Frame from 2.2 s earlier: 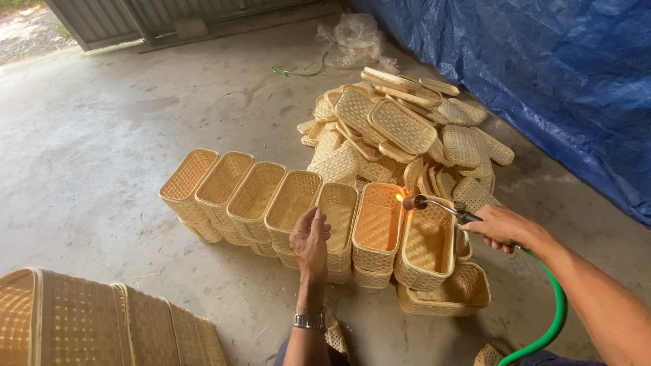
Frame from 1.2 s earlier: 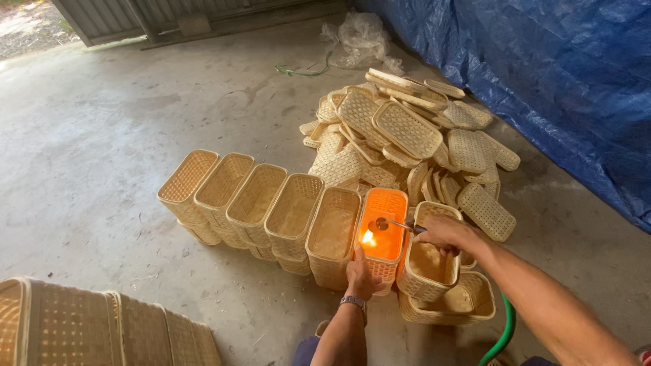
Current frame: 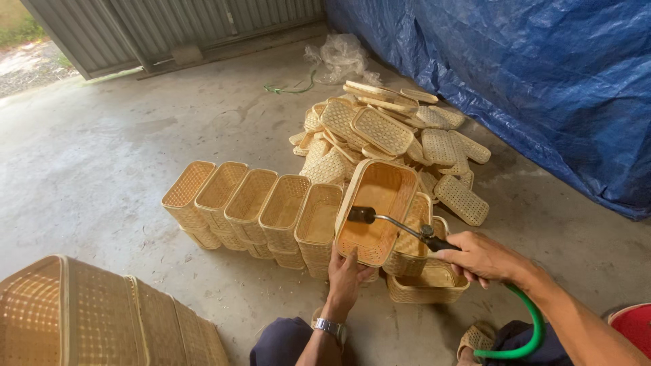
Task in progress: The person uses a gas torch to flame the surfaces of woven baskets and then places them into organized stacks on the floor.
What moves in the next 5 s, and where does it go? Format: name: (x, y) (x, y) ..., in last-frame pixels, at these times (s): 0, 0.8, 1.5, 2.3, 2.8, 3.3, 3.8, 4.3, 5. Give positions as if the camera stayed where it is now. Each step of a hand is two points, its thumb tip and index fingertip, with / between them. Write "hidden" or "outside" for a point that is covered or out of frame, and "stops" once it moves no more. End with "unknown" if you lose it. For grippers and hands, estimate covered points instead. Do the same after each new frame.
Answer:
gas torch with green hose: (422, 236) (485, 256) (468, 269) (451, 274) (447, 267) (476, 246) (457, 241) (458, 244) (474, 249)
rectangular woven basket: (374, 211) (342, 226) (329, 240) (322, 257) (341, 260) (341, 267) (320, 266) (309, 253) (288, 229)
left hand: (354, 247)/(350, 233) (296, 247)/(284, 229) (295, 207)/(290, 199) (319, 230)/(301, 224) (320, 244)/(317, 232) (301, 243)/(306, 242) (250, 241)/(259, 233) (237, 243)/(244, 236) (231, 256)/(236, 239)
right hand: (436, 252)/(455, 269) (496, 279)/(519, 296) (489, 290)/(506, 312) (469, 294)/(483, 312) (468, 290)/(480, 305) (496, 265)/(509, 273) (480, 252)/(495, 260) (487, 258)/(488, 264) (494, 261)/(501, 270)

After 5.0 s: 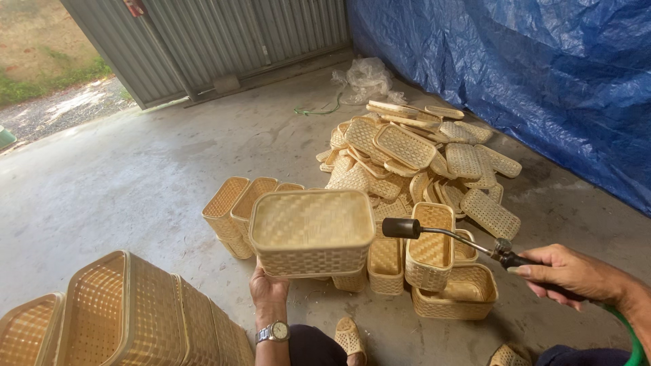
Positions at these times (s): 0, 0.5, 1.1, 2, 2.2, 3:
gas torch with green hose: (494, 254) (487, 252) (465, 254) (478, 252) (473, 238) (491, 267)
rectangular woven basket: (312, 233) (319, 229) (325, 236) (328, 243) (328, 244) (322, 224)
left hand: (259, 258)/(264, 243) (257, 253)/(265, 240) (266, 244)/(273, 239) (267, 238)/(274, 234) (279, 232)/(287, 230) (257, 223)/(267, 217)
right hand: (515, 266)/(524, 276) (504, 263)/(523, 284) (484, 266)/(499, 283) (493, 261)/(507, 278) (490, 249)/(509, 269) (507, 276)/(521, 293)

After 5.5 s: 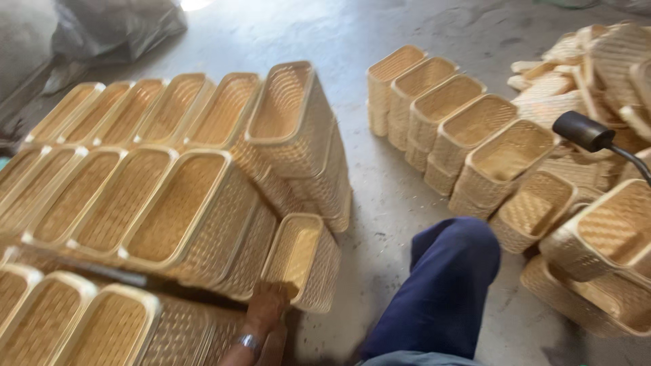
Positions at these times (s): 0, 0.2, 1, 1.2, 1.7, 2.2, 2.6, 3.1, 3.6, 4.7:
gas torch with green hose: hidden outside outside outside outside (642, 213) (606, 236) (609, 236) (620, 295) outside
rectangular woven basket: (606, 229) (606, 229) (606, 229) (606, 229) (606, 229) (606, 229) (606, 229) (606, 229) (606, 229) outside
left hand: (284, 312)/(281, 292) (292, 299)/(290, 274) (511, 209)/(505, 203) (510, 207)/(502, 206) (509, 188)/(503, 187) (507, 181)/(502, 183) (507, 180)/(503, 181) (501, 189)/(495, 185) (472, 180)/(463, 177) (516, 232)/(519, 241)

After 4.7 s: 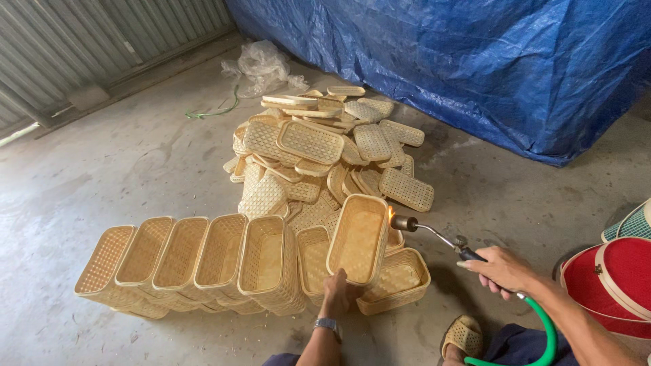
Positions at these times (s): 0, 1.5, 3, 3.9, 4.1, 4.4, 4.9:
gas torch with green hose: (457, 247) (449, 282) (443, 295) (458, 267) (465, 266) (479, 255) (478, 258)
rectangular woven basket: (359, 240) (311, 280) (340, 298) (309, 322) (303, 318) (286, 300) (290, 277)
left hand: (344, 269)/(351, 273) (256, 253)/(256, 251) (311, 297)/(311, 270) (242, 296)/(251, 285) (215, 302)/(226, 288) (195, 307)/(205, 286) (206, 302)/(215, 281)
right hand: (463, 263)/(479, 276) (467, 297)/(485, 315) (465, 315)/(488, 325) (485, 282)/(507, 296) (486, 277)/(518, 295) (498, 271)/(524, 285) (496, 272)/(524, 293)

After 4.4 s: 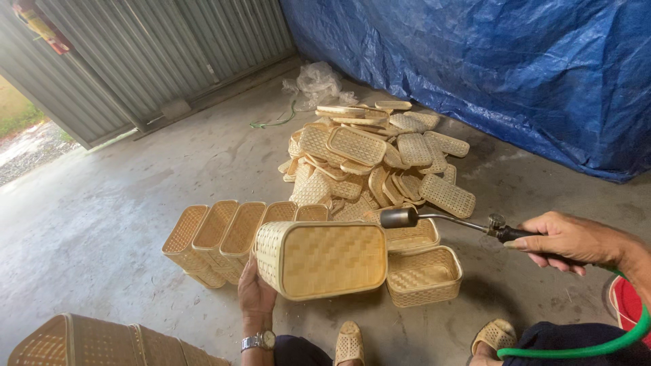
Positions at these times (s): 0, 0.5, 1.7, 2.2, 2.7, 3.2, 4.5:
gas torch with green hose: (491, 230) (490, 232) (474, 246) (436, 253) (483, 270) (460, 237) (411, 258)
rectangular woven basket: (323, 259) (327, 244) (324, 237) (330, 247) (331, 240) (341, 258) (349, 226)
left hand: (252, 260)/(260, 246) (260, 259)/(267, 245) (267, 251)/(272, 240) (282, 252)/(289, 244) (261, 245)/(273, 234) (308, 236)/(318, 235) (350, 282)/(352, 278)
right hand: (506, 242)/(532, 257) (506, 243)/(532, 264) (487, 259)/(515, 276) (454, 268)/(457, 281) (500, 278)/(517, 298) (474, 250)/(497, 269) (430, 275)/(448, 275)

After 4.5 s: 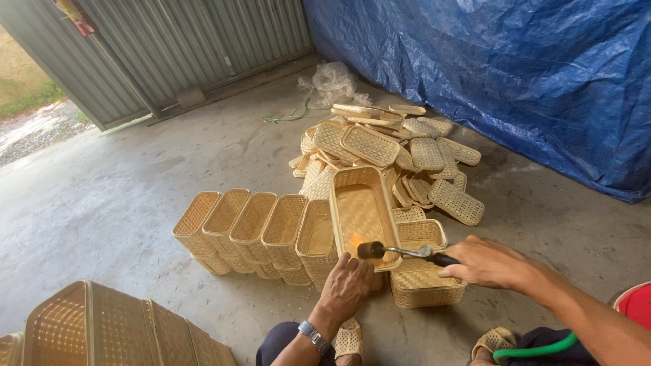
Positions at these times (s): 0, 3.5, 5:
gas torch with green hose: (424, 254) (449, 193) (373, 214)
rectangular woven basket: (363, 220) outside hidden
left hand: (361, 274)/(363, 271) outside (279, 242)/(272, 238)
right hand: (443, 272)/(461, 273) (468, 226)/(477, 237) (385, 229)/(400, 228)

